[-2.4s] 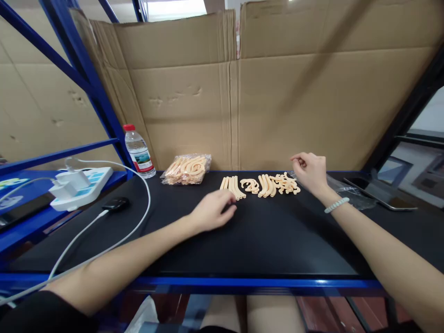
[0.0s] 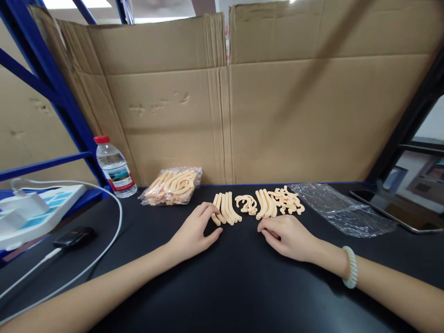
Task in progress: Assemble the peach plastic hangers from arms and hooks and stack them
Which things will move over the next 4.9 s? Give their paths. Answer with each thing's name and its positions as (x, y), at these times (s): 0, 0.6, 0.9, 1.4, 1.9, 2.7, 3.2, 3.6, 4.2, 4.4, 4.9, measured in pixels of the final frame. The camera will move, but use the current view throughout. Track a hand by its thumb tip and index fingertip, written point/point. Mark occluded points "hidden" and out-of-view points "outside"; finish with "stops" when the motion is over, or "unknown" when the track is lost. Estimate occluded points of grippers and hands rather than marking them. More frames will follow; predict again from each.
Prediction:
peach plastic hanger hook: hidden hidden hidden hidden hidden (244, 199) (243, 199) (249, 190) (252, 203) (250, 205) (253, 207)
peach plastic hanger arm: (214, 205) (214, 205) (214, 205) (214, 205) (214, 205) (214, 205) (214, 205) (214, 205) (214, 205) (214, 205) (209, 221)
left hand: (217, 229)/(221, 217) (224, 236)/(223, 242) outside (252, 330)/outside (208, 258)/(229, 242) (214, 226)/(220, 212) (212, 227)/(221, 215) (212, 228)/(221, 215) (214, 229)/(220, 216) (214, 229)/(222, 211) (213, 222)/(213, 218)
right hand: (267, 232)/(261, 236) (268, 239)/(259, 240) (268, 238)/(259, 240) (268, 238)/(259, 240) (268, 238)/(259, 240) (251, 198)/(260, 203) (251, 202)/(257, 206) (256, 192)/(265, 201) (259, 215)/(266, 224) (258, 218)/(266, 228) (258, 222)/(266, 230)

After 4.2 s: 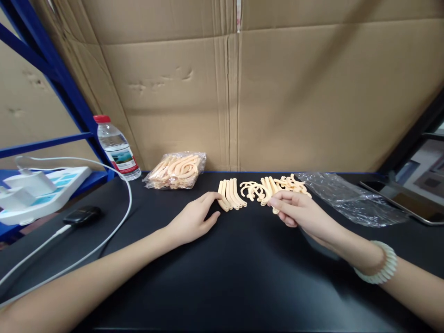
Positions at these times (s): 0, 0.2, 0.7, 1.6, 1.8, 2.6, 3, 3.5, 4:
peach plastic hanger hook: (258, 188) (257, 190) (260, 192) (270, 209) (268, 210) (268, 211) (265, 211) (269, 216) (277, 208)
peach plastic hanger arm: (220, 196) (220, 196) (214, 205) (227, 213) (229, 217) (221, 226) (222, 234) (221, 232) (220, 226)
left hand: (218, 213)/(224, 200) (218, 213)/(226, 195) (218, 206)/(217, 202) (240, 219)/(234, 216) (243, 225)/(238, 218) (240, 230)/(242, 228) (241, 238)/(243, 234) (246, 237)/(242, 235) (250, 233)/(240, 231)
right hand: (266, 200)/(272, 209) (265, 203)/(272, 213) (265, 206)/(272, 215) (260, 221)/(266, 222) (259, 222)/(262, 223) (259, 225)/(259, 226) (257, 230)/(256, 229) (257, 231)/(259, 231) (258, 227)/(259, 227)

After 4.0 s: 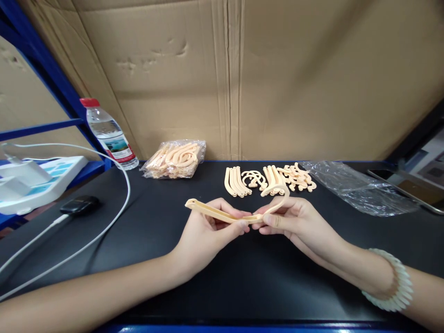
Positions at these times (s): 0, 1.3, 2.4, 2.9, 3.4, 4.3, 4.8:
peach plastic hanger hook: (282, 197) (247, 192) (243, 190) (237, 192) (229, 203) (248, 204) (247, 209)
peach plastic hanger arm: (221, 216) (214, 210) (213, 210) (208, 208) (210, 210) (218, 209) (220, 212)
peach plastic hanger arm: (281, 177) (299, 173) (299, 195) (289, 183) (280, 194) (279, 199) (274, 201)
left hand: (253, 223)/(242, 221) (250, 222)/(229, 221) (248, 220)/(231, 221) (250, 219)/(246, 215) (250, 222)/(246, 220) (253, 229)/(252, 225) (255, 235)/(253, 233)
right hand: (261, 217)/(262, 217) (293, 173)/(278, 166) (302, 206)/(324, 212) (283, 207)/(277, 200) (267, 210)/(266, 208) (262, 223)/(257, 206) (262, 225)/(255, 206)

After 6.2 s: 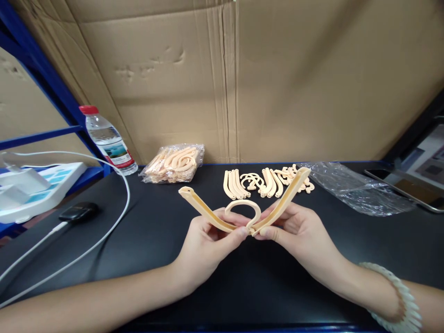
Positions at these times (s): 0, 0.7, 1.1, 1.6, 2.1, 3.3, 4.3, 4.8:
peach plastic hanger hook: (248, 204) (246, 195) (260, 190) (258, 202) stops
peach plastic hanger arm: (210, 216) (215, 207) (230, 213) (240, 227) (232, 225) stops
peach plastic hanger arm: (283, 204) (274, 217) (286, 213) (285, 225) (290, 223) stops
left hand: (249, 230)/(251, 227) (246, 220)/(234, 211) (228, 203)/(218, 196) (230, 219)/(228, 220) (254, 191)/(253, 174) (247, 167)/(251, 156) (207, 190)/(210, 176) (209, 192)/(212, 179)
right hand: (255, 232)/(262, 220) (267, 208)/(268, 210) (295, 213)/(301, 207) (301, 228)/(304, 222) (264, 193)/(264, 170) (274, 169)/(276, 153) unknown

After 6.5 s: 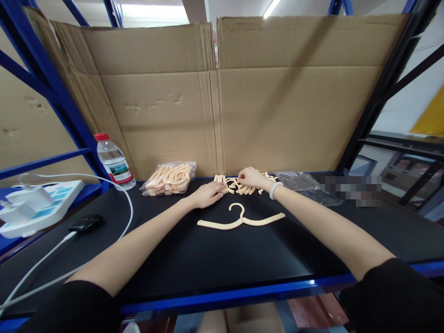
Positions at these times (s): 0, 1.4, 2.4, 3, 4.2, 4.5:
peach plastic hanger hook: hidden (235, 181) (237, 170) (257, 167) (243, 186) (241, 188)
peach plastic hanger arm: hidden (224, 184) (225, 182) (223, 179) (217, 189) (217, 191)
left hand: (223, 193)/(227, 187) (220, 192)/(224, 193) (232, 191)/(233, 192) (223, 189)/(231, 190) (235, 197)/(230, 194) (236, 198)/(231, 197)
right hand: (237, 181)/(239, 179) (240, 181)/(245, 183) (242, 173)/(246, 175) (252, 179)/(254, 183) (239, 195)/(241, 196) (238, 197)/(239, 198)

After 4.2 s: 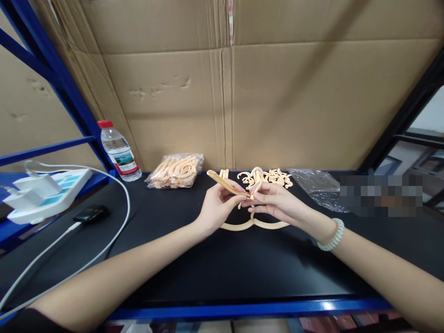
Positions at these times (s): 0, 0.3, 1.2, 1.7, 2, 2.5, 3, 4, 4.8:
peach plastic hanger hook: (257, 184) (255, 187) (258, 188) (261, 190) (261, 190) (256, 182) (238, 169) (244, 168) (242, 167)
peach plastic hanger arm: (227, 186) (227, 189) (230, 190) (227, 189) (227, 189) (218, 191) (210, 188) stops
left hand: (248, 197)/(241, 193) (249, 198)/(243, 196) (248, 206)/(244, 201) (250, 203)/(242, 198) (249, 201)/(240, 198) (250, 199)/(241, 198) (240, 189)/(233, 188) (245, 190)/(236, 189) (243, 189)/(240, 183)
right hand: (253, 195)/(255, 196) (251, 197)/(252, 198) (250, 207)/(255, 204) (248, 203)/(253, 204) (248, 201)/(251, 203) (253, 191)/(249, 186) (260, 187)/(253, 182) (257, 179)/(253, 180) (262, 176)/(257, 177)

